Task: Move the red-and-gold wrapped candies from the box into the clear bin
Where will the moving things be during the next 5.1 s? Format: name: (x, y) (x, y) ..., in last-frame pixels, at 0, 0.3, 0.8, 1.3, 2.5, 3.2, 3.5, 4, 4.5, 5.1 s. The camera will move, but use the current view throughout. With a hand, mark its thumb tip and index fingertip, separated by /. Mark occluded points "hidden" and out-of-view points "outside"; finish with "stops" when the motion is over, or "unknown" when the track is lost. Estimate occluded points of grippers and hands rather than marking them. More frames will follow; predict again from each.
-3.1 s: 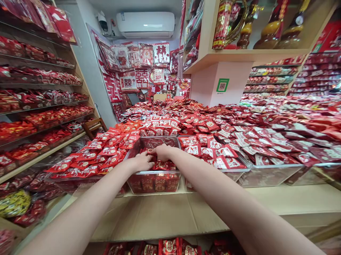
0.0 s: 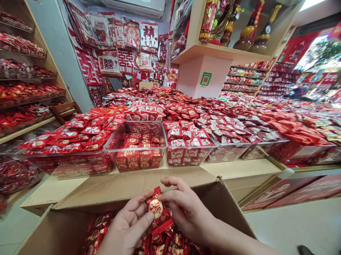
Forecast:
red-and-gold wrapped candy: (157, 210) (154, 207) (159, 210) (158, 218) (151, 200) (157, 141) (127, 145) (127, 142) (123, 140) hidden
left hand: (153, 208)/(153, 188) (155, 212)/(147, 187) (158, 219)/(155, 198) (156, 218)/(159, 208) (149, 206)/(149, 194) (123, 180)/(125, 185) (118, 181)/(122, 183) (118, 181)/(122, 186) stops
right hand: (172, 204)/(158, 200) (156, 224)/(155, 208) (159, 221)/(160, 209) (158, 216)/(159, 212) (165, 201)/(160, 198) (158, 150)/(158, 145) (131, 145)/(131, 143) (133, 144)/(133, 145) (130, 142)/(130, 144) (129, 138)/(127, 137)

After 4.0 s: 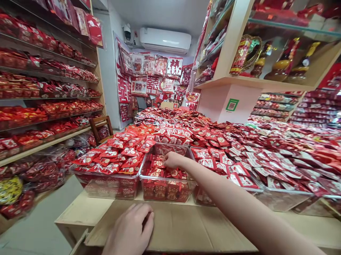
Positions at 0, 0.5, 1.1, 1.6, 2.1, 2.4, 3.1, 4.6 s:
right hand: (164, 167)/(163, 168) (161, 164)/(160, 165) (158, 159)/(156, 157) (153, 163)/(155, 154) (152, 171)/(154, 170) (158, 169)/(159, 166) (156, 163)/(161, 159) (161, 158)/(161, 157)

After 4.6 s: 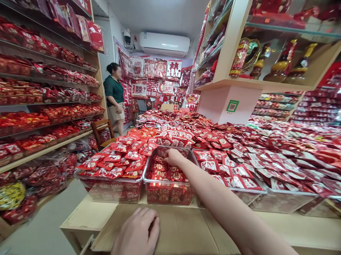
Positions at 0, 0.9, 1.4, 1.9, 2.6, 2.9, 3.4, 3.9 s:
red-and-gold wrapped candy: hidden hidden hidden hidden hidden hidden outside (196, 245)
left hand: (157, 218)/(158, 225) (156, 218)/(158, 224) (156, 217)/(158, 223) (156, 217)/(158, 223) (165, 220)/(162, 217) (165, 222)/(163, 219) (182, 240)/(188, 236) (187, 233)/(190, 233)
right hand: (165, 161)/(164, 160) (168, 182)/(167, 181) (177, 181)/(178, 177) (177, 180)/(181, 176) outside outside outside (198, 254)/(194, 244)

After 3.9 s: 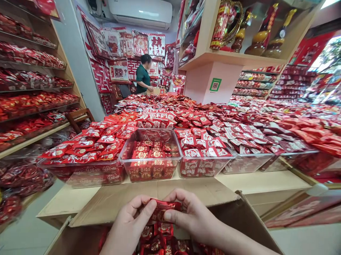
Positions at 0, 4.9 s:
red-and-gold wrapped candy: (165, 210) (153, 241)
left hand: (157, 202)/(161, 202) (148, 218)/(155, 248)
right hand: (165, 216)/(165, 209) outside/(156, 245)

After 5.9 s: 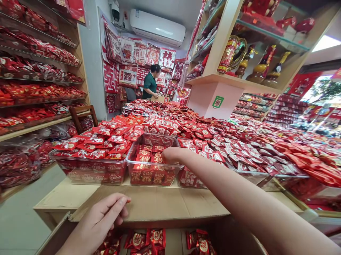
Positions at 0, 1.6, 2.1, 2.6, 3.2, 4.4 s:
left hand: (128, 199)/(132, 204) (166, 158)/(155, 160) (162, 153)/(162, 149) (157, 147)/(157, 144) (151, 151)/(149, 151) (154, 154)/(152, 148)
right hand: (171, 165)/(167, 164) (166, 158)/(163, 154) (165, 150)/(162, 148) stops

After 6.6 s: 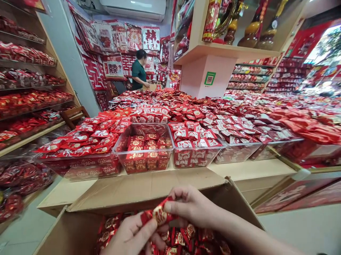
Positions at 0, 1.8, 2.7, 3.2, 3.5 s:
red-and-gold wrapped candy: (159, 214) (152, 187) (146, 142) (146, 142) (145, 139)
right hand: (165, 210)/(171, 213) (158, 188)/(156, 185) (150, 147)/(150, 141) (151, 146)/(147, 143) (147, 139)/(144, 137)

